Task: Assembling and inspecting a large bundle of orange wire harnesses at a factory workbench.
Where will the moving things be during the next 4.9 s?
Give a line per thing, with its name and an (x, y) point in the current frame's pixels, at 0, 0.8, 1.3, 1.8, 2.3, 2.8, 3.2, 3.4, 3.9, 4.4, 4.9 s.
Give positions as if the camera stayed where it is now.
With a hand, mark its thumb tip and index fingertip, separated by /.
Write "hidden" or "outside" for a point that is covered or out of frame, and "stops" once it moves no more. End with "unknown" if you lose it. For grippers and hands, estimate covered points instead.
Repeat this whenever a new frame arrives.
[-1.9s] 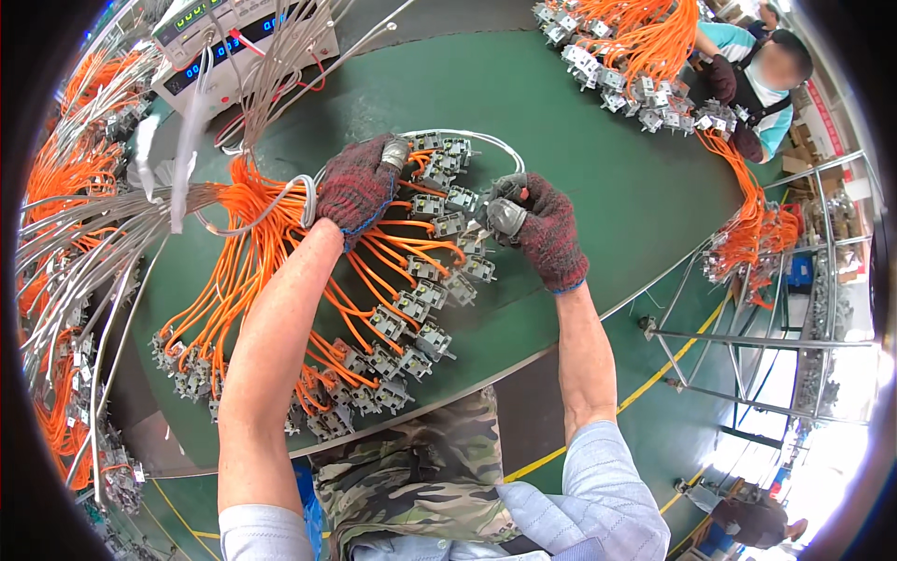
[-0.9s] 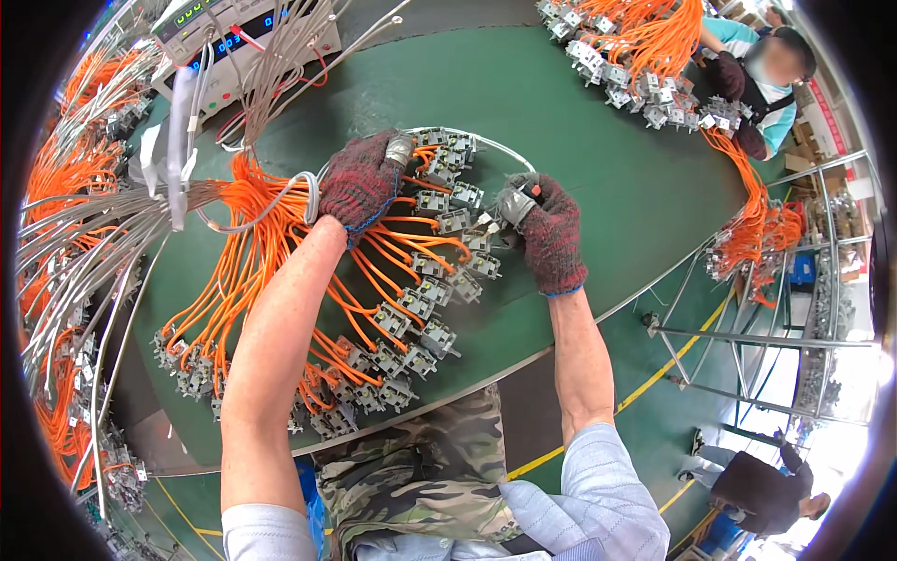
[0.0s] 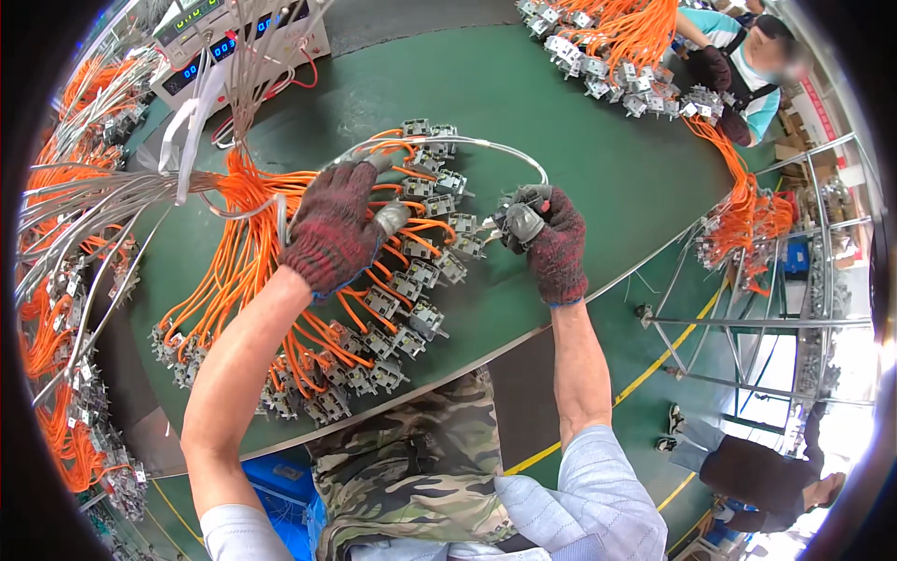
test probe with white cable: (512, 219) (498, 232) (468, 239) (500, 249) (495, 248) (492, 224) (451, 208) (450, 210) (456, 238) (455, 249) (438, 252)
left hand: (395, 209)/(382, 159) (382, 217)/(375, 185) (354, 208)/(353, 173) (394, 209)/(387, 179) (392, 216)/(384, 179) (397, 216)/(387, 174) stops
right hand: (515, 213)/(518, 198) (491, 231)/(499, 217) (450, 247)/(464, 236) (496, 245)/(506, 235) (501, 245)/(506, 233) (491, 218)/(499, 201) (442, 218)/(449, 202) (441, 223)/(447, 203) (448, 244)/(455, 227) (446, 258)/(452, 237) (432, 260)/(442, 240)

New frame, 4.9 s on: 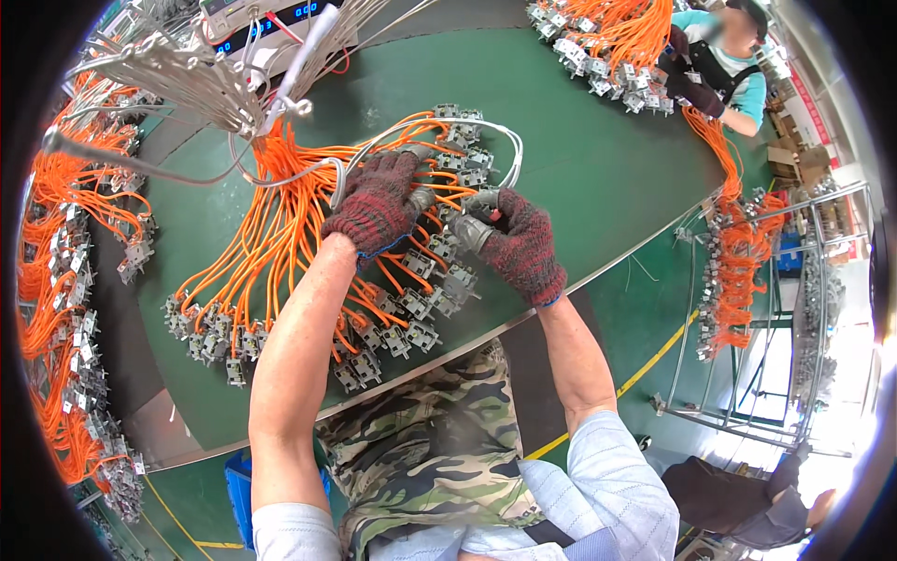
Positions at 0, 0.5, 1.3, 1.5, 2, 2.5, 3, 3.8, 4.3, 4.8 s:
test probe with white cable: (469, 217) (492, 229) (481, 251) (480, 249) (458, 227) (447, 236) (485, 272) (457, 285) (448, 287) (433, 302)
left hand: (426, 195)/(420, 155) (424, 193)/(420, 155) (426, 192)/(421, 156) (426, 191)/(421, 153) (318, 230)/(325, 195) (243, 275)/(216, 233) (207, 289)/(195, 265) stops
right hand: (464, 224)/(473, 208) (487, 235)/(497, 219) (476, 260)/(478, 235) (474, 262)/(474, 234) (453, 235)/(459, 217) (443, 242)/(451, 221) (481, 275)/(492, 261) (454, 284)/(467, 273) (443, 295)/(453, 277) (422, 318)/(428, 288)

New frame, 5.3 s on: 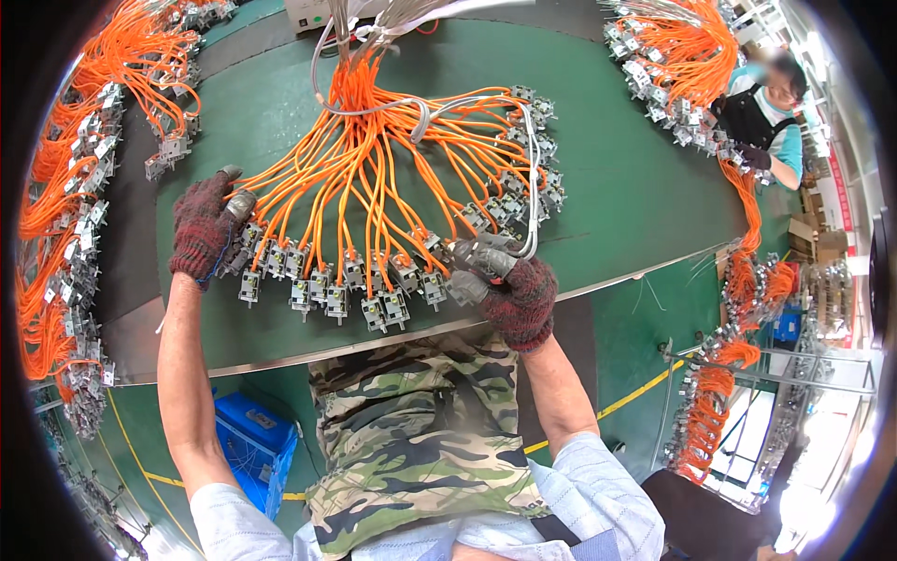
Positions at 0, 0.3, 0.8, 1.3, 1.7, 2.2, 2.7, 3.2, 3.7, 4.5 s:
bundle of orange wire harnesses with metal switches: (374, 160) (374, 156) (372, 157) (375, 158) (374, 158) (373, 162) (376, 161) (376, 160) (384, 157) (407, 154)
test probe with white cable: (472, 268) (473, 267) (500, 281) (485, 287) (474, 289) (457, 290) (462, 289) (448, 293) (481, 275) (577, 291)
left hand: (243, 197)/(235, 175) (243, 196)/(235, 175) (243, 197)/(234, 173) (244, 195)/(235, 173) (242, 196)/(235, 173) (252, 195)/(240, 172) (260, 199)/(238, 173) (224, 198)/(219, 187) (242, 221)/(226, 215) (280, 241)/(260, 228)
right hand: (455, 283)/(465, 254) (453, 281)/(462, 260) (493, 286)/(510, 265) (475, 292)/(496, 272) (461, 300)/(480, 280) (454, 296)/(469, 275) (449, 301)/(456, 278) (436, 308)/(447, 285) (466, 288)/(477, 266) (575, 299)/(606, 273)

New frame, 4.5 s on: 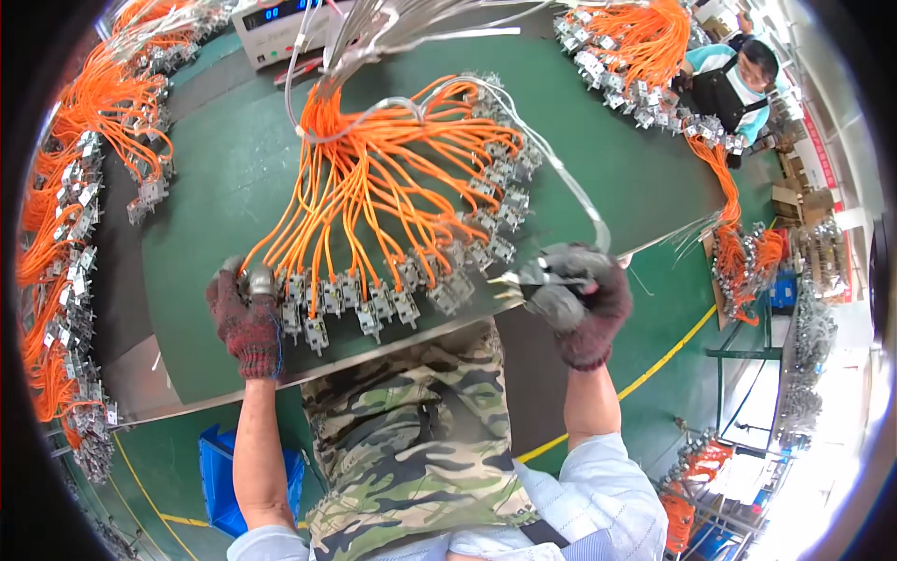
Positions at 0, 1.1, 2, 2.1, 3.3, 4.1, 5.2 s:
test probe with white cable: (538, 285) (495, 277) (464, 279) (463, 279) (447, 284) (488, 294) (482, 273)
left hand: (257, 272)/(238, 261) (253, 273)/(238, 258) (253, 271)/(237, 257) (255, 272)/(239, 259) (255, 273)/(240, 258) (269, 301)/(237, 259) (342, 335)/(286, 277)
right hand: (537, 292)/(565, 263) (495, 278)/(502, 261) (455, 291)/(465, 266) (457, 292)/(468, 267) (439, 297)/(440, 272) (480, 295)/(490, 279) (477, 282)/(493, 261)

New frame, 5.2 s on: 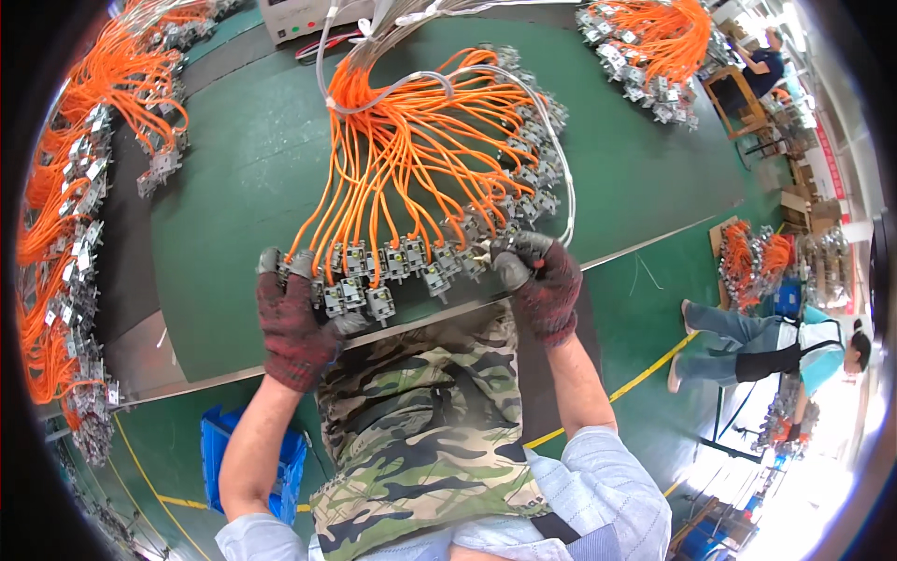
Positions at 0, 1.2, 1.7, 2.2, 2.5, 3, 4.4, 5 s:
bundle of orange wire harnesses with metal switches: (404, 154) (445, 132) (427, 141) stops
test probe with white cable: (505, 254) (538, 240) (517, 237) (506, 235) (494, 251) (475, 252) (491, 279) (446, 259)
left hand: (358, 313)/(304, 251) (396, 301)/(357, 243) (403, 304)/(353, 247) (414, 307)/(352, 249) stops
right hand: (499, 263)/(516, 243) (523, 246)/(532, 238) (514, 245)/(518, 227) (499, 243)/(507, 224) (482, 263)/(492, 240) (460, 265)/(471, 242) (473, 290)/(489, 266) (429, 268)/(446, 239)

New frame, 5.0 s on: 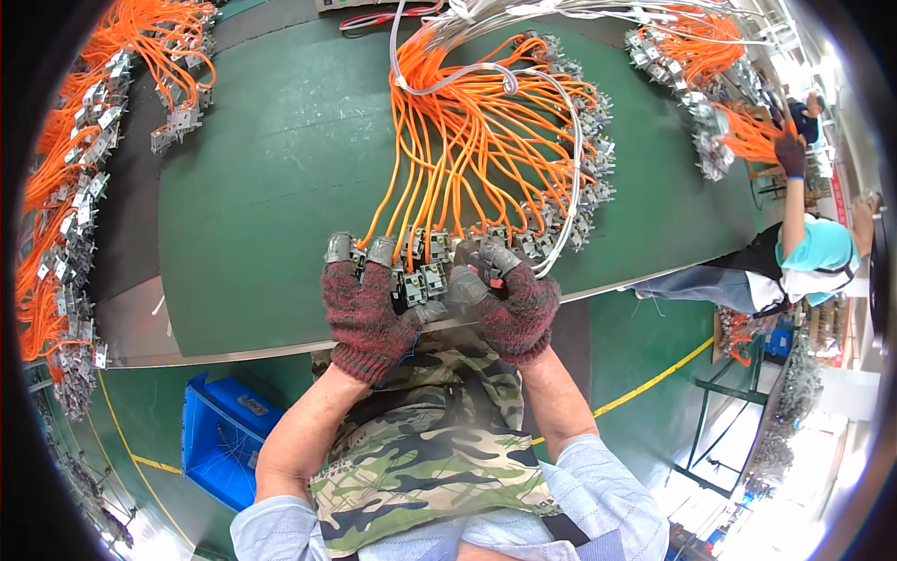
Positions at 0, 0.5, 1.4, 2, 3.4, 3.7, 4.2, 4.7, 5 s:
test probe with white cable: (475, 266) (472, 259) (523, 258) (510, 280) (469, 297) (455, 295) (448, 293) (431, 289) (440, 283)
left hand: (434, 309)/(382, 242) (439, 309)/(388, 247) (461, 298)/(423, 238) (457, 293)/(418, 235) (416, 294)/(392, 235) (416, 291)/(395, 236) (415, 291)/(399, 240) (413, 284)/(400, 235) (412, 282)/(395, 233)
right hand: (457, 273)/(479, 246) (453, 265)/(478, 240) (520, 260)/(528, 239) (506, 281)/(514, 261) (454, 304)/(470, 277) (441, 303)/(460, 276) (433, 302)/(454, 275) (418, 295)/(435, 270) (429, 290)/(447, 268)

